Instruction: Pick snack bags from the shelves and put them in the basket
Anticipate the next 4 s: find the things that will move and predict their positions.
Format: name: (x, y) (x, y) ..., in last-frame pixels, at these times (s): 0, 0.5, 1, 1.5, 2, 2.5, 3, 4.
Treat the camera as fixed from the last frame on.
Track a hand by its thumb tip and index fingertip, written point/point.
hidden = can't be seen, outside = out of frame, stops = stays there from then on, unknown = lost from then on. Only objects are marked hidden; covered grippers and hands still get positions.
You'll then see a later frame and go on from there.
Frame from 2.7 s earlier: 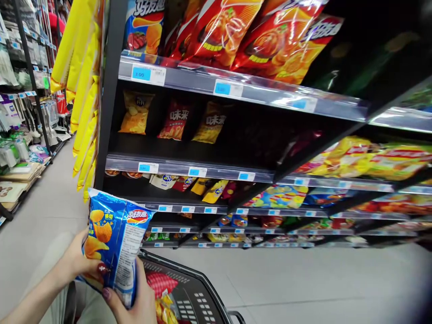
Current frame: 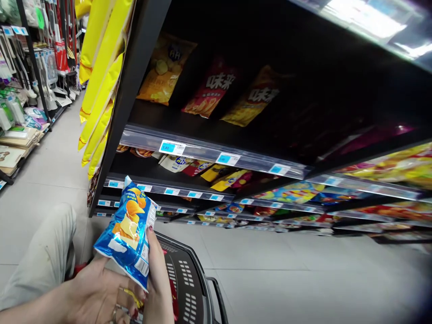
blue chip bag: (128, 232) (127, 232) (130, 226) (144, 240) (128, 248) (118, 242) (106, 235) (129, 242)
left hand: (125, 249)/(144, 293) (128, 250)/(148, 283) (126, 258)/(144, 287) (92, 228)/(111, 224) (110, 270)/(112, 236) (112, 234)/(116, 237) (94, 257)/(94, 242) (112, 250)/(115, 229)

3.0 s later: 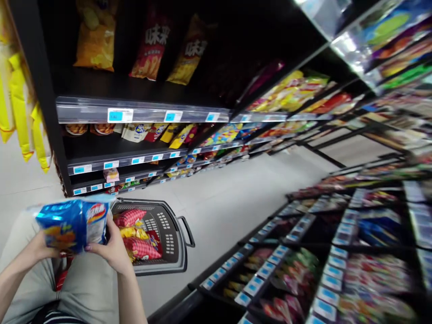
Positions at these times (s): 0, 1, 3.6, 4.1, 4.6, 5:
blue chip bag: (74, 225) (99, 221) hidden hidden hidden hidden
blue chip bag: hidden hidden hidden hidden (68, 213) (69, 221)
left hand: (66, 251)/(66, 236) (79, 237)/(85, 215) unknown
right hand: (83, 245)/(90, 214) (115, 245)/(98, 230) unknown

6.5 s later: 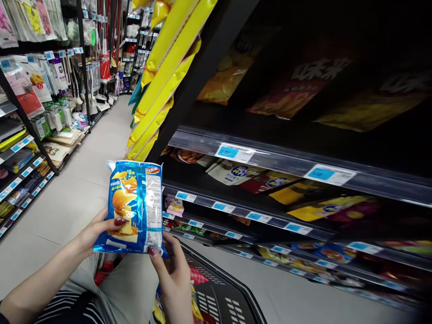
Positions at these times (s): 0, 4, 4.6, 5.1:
blue chip bag: (133, 207) hidden hidden (172, 293)
red and orange chip bag: hidden hidden (180, 239) (169, 246)

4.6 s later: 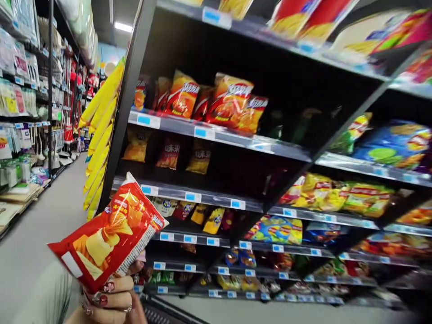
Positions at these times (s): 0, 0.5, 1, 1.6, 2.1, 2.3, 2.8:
red and orange chip bag: (111, 236) (111, 259) (110, 237) (114, 235) (115, 236) (115, 236) (119, 233)
left hand: (122, 268)/(114, 280) (84, 267)/(107, 272) (102, 262)/(92, 237) (104, 260)/(93, 236) (105, 260)/(95, 236) (105, 262)/(94, 237) (99, 258)/(100, 238)

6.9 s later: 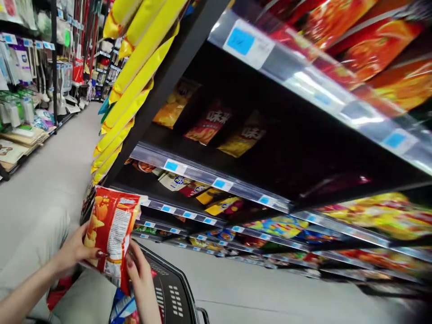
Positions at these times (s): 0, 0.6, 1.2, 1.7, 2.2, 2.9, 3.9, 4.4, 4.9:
red and orange chip bag: (113, 234) (118, 228) (108, 240) (108, 240) (121, 232) (96, 220) (100, 236) (100, 229) (101, 222)
left hand: (103, 252)/(108, 221) (110, 254)/(107, 223) (106, 235)/(106, 226) (105, 235)/(105, 229) (105, 248)/(110, 217) (98, 239)/(100, 216) (92, 243)/(100, 225) unknown
right hand: (124, 259)/(120, 236) (109, 258)/(118, 236) (124, 248)/(117, 242) (125, 249)/(117, 243) (118, 264)/(126, 237) (92, 269)/(102, 244) (112, 263)/(121, 246) unknown

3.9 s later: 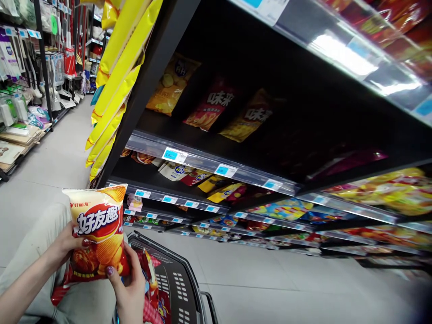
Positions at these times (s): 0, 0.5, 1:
red and orange chip bag: (97, 234) (97, 226) (97, 219)

